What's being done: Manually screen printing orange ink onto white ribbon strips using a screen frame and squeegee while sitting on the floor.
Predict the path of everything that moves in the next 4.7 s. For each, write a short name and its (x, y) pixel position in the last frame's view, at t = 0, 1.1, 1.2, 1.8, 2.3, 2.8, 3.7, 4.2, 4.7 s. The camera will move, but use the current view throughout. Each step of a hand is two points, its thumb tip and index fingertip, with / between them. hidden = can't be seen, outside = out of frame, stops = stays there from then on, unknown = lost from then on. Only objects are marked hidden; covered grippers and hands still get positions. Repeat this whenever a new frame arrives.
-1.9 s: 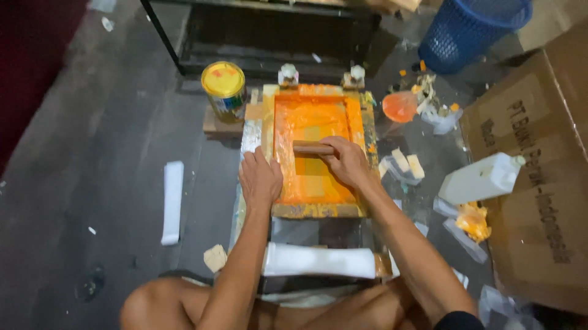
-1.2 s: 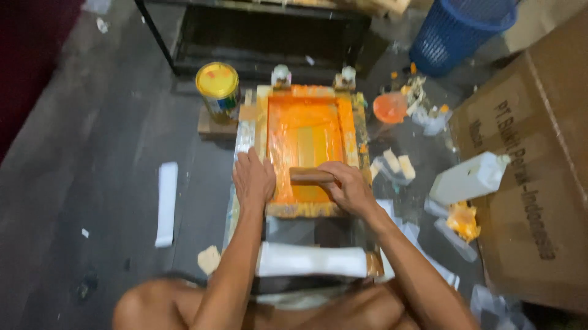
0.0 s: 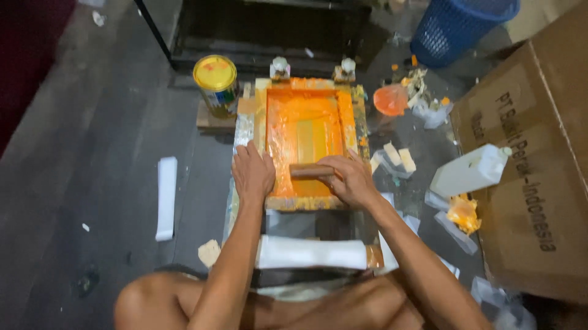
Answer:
wooden squeegee: (311, 171) (312, 193) (312, 194) (324, 181) (330, 180) (325, 187) stops
left hand: (267, 154)/(253, 146) (266, 154)/(253, 144) (267, 154)/(253, 144) (266, 154)/(253, 144) (266, 154)/(251, 143) (267, 135)/(254, 128) stops
right hand: (324, 175)/(317, 165) (324, 197)/(318, 187) (323, 198)/(317, 187) (328, 187)/(327, 175) (331, 183)/(330, 170) (338, 174)/(327, 167) (326, 118)/(329, 123) (331, 121)/(331, 124) (326, 116)/(328, 122)

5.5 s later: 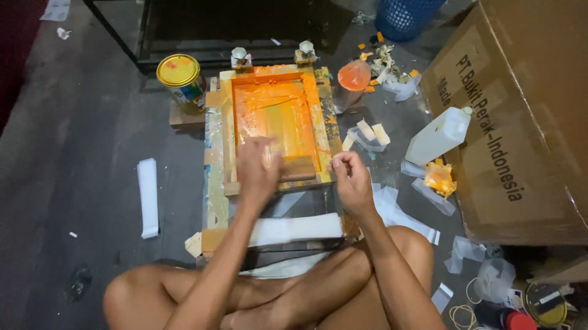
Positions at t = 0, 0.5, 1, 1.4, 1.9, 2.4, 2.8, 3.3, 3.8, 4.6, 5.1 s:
left hand: (282, 152)/(277, 139) (328, 173)/(329, 173) (333, 173)/(332, 172) (337, 172)/(335, 171) (343, 175)/(338, 175) (346, 177)/(343, 178) (346, 175)/(343, 175) (343, 175)/(339, 176) (341, 176)/(341, 177) (339, 177)/(330, 180) (344, 175)/(347, 175)
right hand: (336, 160)/(334, 159) (338, 174)/(334, 175) (340, 173)/(334, 174) (342, 174)/(338, 176) (345, 171)/(339, 169) (349, 170)/(342, 168) (355, 168)/(346, 165) (346, 172)/(341, 169) (344, 174)/(340, 171) (352, 168)/(355, 160) (358, 166)/(361, 152)

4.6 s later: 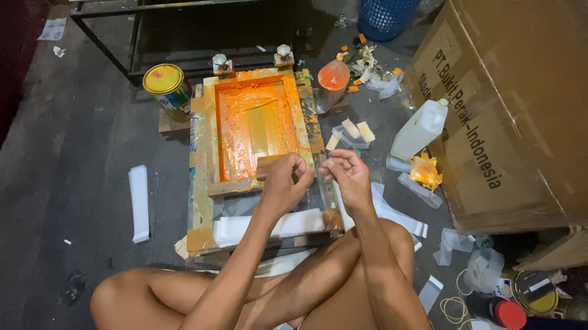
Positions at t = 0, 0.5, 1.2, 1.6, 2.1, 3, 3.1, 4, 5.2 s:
wooden squeegee: (271, 166) (271, 166) (271, 166) (271, 166) (271, 166) (271, 166) (271, 166) (271, 166) (257, 160)
left hand: (314, 170)/(306, 173) (316, 167)/(320, 167) (317, 165)/(321, 164) (317, 159)/(320, 166) (317, 160)/(324, 163) (330, 159)/(332, 151) (330, 158)/(332, 151) (209, 158)/(203, 150) (226, 163)/(212, 156)
right hand: (329, 162)/(332, 154) (333, 160)/(338, 146) (322, 168)/(330, 146) (320, 169)/(319, 156) (335, 159)/(338, 158) (344, 158)/(347, 151) (353, 158)/(349, 147) (295, 178)/(296, 160) (259, 165)/(258, 160)

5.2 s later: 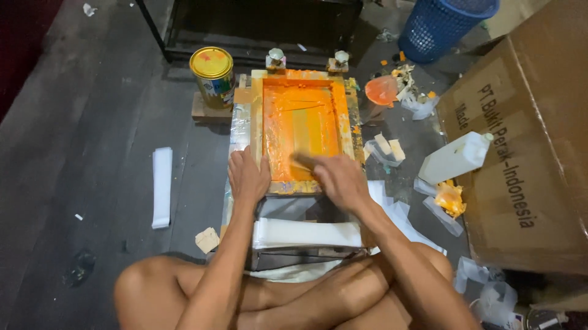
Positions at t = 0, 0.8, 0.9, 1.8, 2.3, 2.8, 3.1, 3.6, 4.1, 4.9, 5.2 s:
wooden squeegee: (311, 163) (340, 154) stops
orange-inked wooden screen frame: (301, 131) (305, 107) (306, 100) (307, 87) (300, 123) stops
white ribbon strip: hidden (303, 167) (303, 167) (290, 158) (316, 205) (260, 146) (149, 164) (163, 181) (170, 181) (163, 181) (161, 184)
left hand: (266, 159)/(251, 149) (275, 153)/(249, 127) (274, 138)/(245, 114) (272, 104)/(238, 91) (273, 186)/(249, 161) (222, 181)/(225, 181) (159, 185)/(168, 186) (163, 192)/(161, 192) (165, 189)/(158, 189) (149, 186)/(146, 183) (200, 179)/(204, 173)
right hand: (311, 169)/(307, 163) (343, 191)/(341, 188) (316, 202)/(315, 199) (306, 194)/(306, 196) (373, 180)/(367, 176) (300, 153)/(296, 148) (164, 212)/(159, 210) (171, 201)/(172, 198) (181, 198)/(179, 201) (179, 193)/(178, 187) (236, 189)/(234, 180)

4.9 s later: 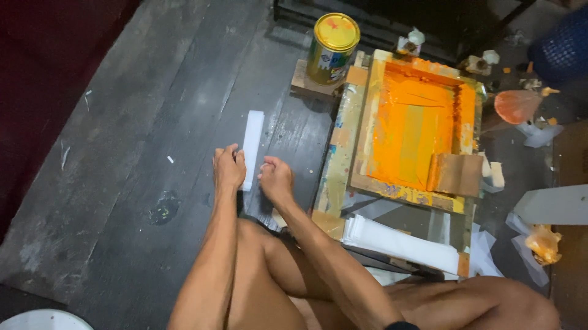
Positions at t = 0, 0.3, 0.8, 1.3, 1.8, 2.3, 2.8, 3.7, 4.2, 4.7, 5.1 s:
orange-inked wooden screen frame: (415, 129) (415, 129) (415, 129) (415, 129) (415, 129) (415, 129) (416, 134) (434, 110) (456, 88) stops
white ribbon strip: hidden hidden (381, 237) (413, 227) (446, 205) (460, 209) (459, 218) (443, 238) (410, 171) (418, 161) (418, 156)
left hand: (240, 152)/(235, 147) (305, 163)/(307, 157) (361, 226)/(363, 220) (392, 212)/(391, 207) (398, 204)/(408, 191) (401, 209)/(413, 191) (384, 196)/(380, 197) (394, 152)/(376, 137) (428, 101)/(405, 92) (435, 92)/(411, 86) (430, 94)/(409, 87)
right hand: (268, 167)/(266, 160) (348, 187)/(346, 176) (401, 247)/(400, 233) (449, 242)/(446, 237) (519, 225)/(500, 205) (468, 214)/(463, 203) (468, 215)/(462, 204) (450, 229)/(432, 217) (403, 221)/(396, 210) (409, 212)/(405, 198) (407, 212)/(402, 199)

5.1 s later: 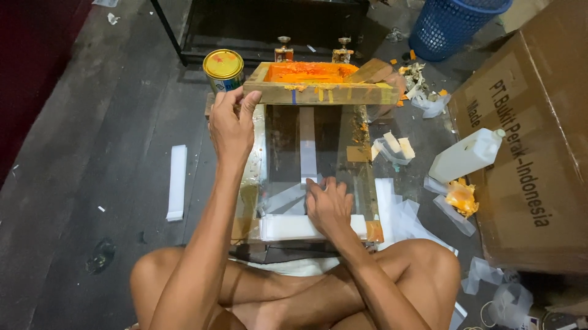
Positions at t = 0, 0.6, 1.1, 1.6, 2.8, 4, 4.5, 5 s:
wooden squeegee: (370, 72) (370, 72) (370, 72) (370, 72) (309, 150) (310, 149) (312, 120) (310, 148)
orange-inked wooden screen frame: (316, 81) (316, 81) (311, 117) (310, 125) stops
white ribbon strip: (308, 145) (308, 144) (310, 177) hidden hidden hidden hidden hidden
left hand: (255, 90)/(249, 89) (255, 91)/(248, 90) (262, 167)/(252, 157) (266, 187)/(257, 174) (273, 137)/(260, 132) (273, 135)/(264, 120) stops
right hand: (311, 195)/(308, 185) (311, 195)/(309, 184) (316, 198)/(309, 192) (327, 184)/(324, 182) (318, 165)/(308, 159) (315, 164)/(312, 156) (318, 131)/(312, 124) (311, 164)/(309, 156)

